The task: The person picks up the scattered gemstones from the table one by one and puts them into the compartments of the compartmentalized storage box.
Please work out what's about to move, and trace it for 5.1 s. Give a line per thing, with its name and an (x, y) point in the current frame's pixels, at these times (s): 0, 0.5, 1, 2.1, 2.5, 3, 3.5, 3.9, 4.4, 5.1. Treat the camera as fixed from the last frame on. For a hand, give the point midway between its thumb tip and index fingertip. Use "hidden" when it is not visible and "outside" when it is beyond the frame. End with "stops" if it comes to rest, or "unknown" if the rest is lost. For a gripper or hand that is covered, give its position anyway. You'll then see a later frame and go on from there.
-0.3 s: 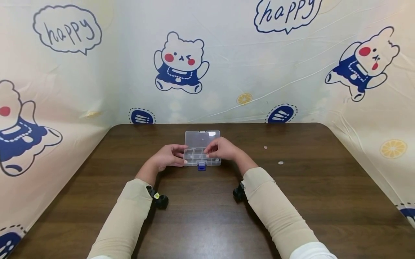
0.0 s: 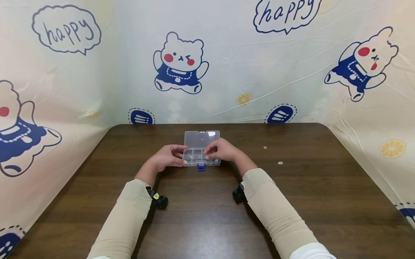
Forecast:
right hand: (199, 157) (202, 153) (208, 149) (221, 150) (227, 151) (235, 151) (242, 153) (248, 153) (256, 154) (266, 155)

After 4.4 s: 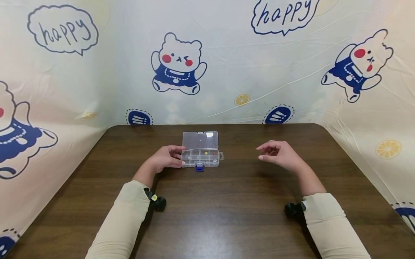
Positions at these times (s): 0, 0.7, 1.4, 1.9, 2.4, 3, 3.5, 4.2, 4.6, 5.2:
pale blue-white round gemstone: (278, 163) (278, 163) (278, 163) (278, 163) (278, 163) (277, 163) (278, 162) (273, 161) (268, 160) (262, 159)
right hand: (254, 154) (264, 156) (270, 159) (272, 161) (272, 165) (273, 165) (273, 165) (267, 163) (262, 162) (256, 160)

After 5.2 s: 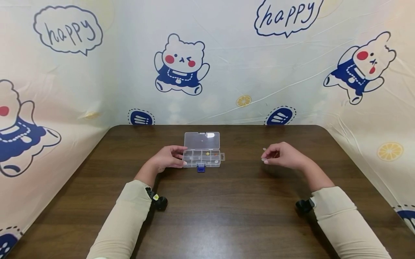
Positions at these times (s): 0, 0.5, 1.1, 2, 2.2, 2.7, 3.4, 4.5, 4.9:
pale blue-white round gemstone: (264, 160) (260, 159) (250, 157) (232, 156) (229, 156) (219, 154) (210, 152) (198, 156) (198, 159)
right hand: (258, 161) (254, 160) (244, 158) (226, 158) (223, 158) (213, 156) (203, 155) (191, 157) (191, 158)

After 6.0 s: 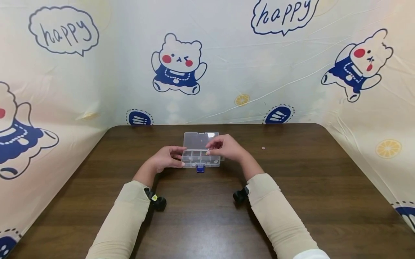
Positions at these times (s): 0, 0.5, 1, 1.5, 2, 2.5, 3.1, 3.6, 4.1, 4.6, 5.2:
right hand: (201, 151) (209, 151) (216, 151) (224, 149) (232, 150) (241, 149) (249, 144) (253, 145) (256, 144) (257, 147) (258, 148)

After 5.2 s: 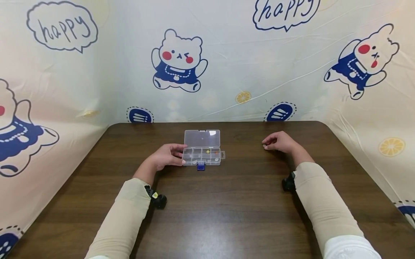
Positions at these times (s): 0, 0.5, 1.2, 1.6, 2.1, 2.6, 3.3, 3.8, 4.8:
small pale pink gemstone: (265, 146) (265, 146) (264, 146) (261, 145) (255, 144) (251, 145) (245, 146) (239, 146) (221, 150)
right hand: (259, 146) (259, 147) (259, 147) (255, 145) (249, 145) (246, 147) (239, 147) (233, 147) (215, 151)

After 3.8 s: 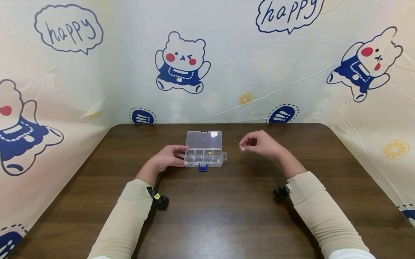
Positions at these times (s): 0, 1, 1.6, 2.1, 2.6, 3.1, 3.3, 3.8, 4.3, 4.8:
small pale pink gemstone: (241, 147) (224, 151) (214, 153) (207, 155) (200, 156) (196, 155) (194, 156) (191, 157) hidden hidden
right hand: (235, 149) (217, 153) (207, 155) (200, 155) (193, 157) (189, 156) (187, 157) (184, 159) (185, 157) (189, 154)

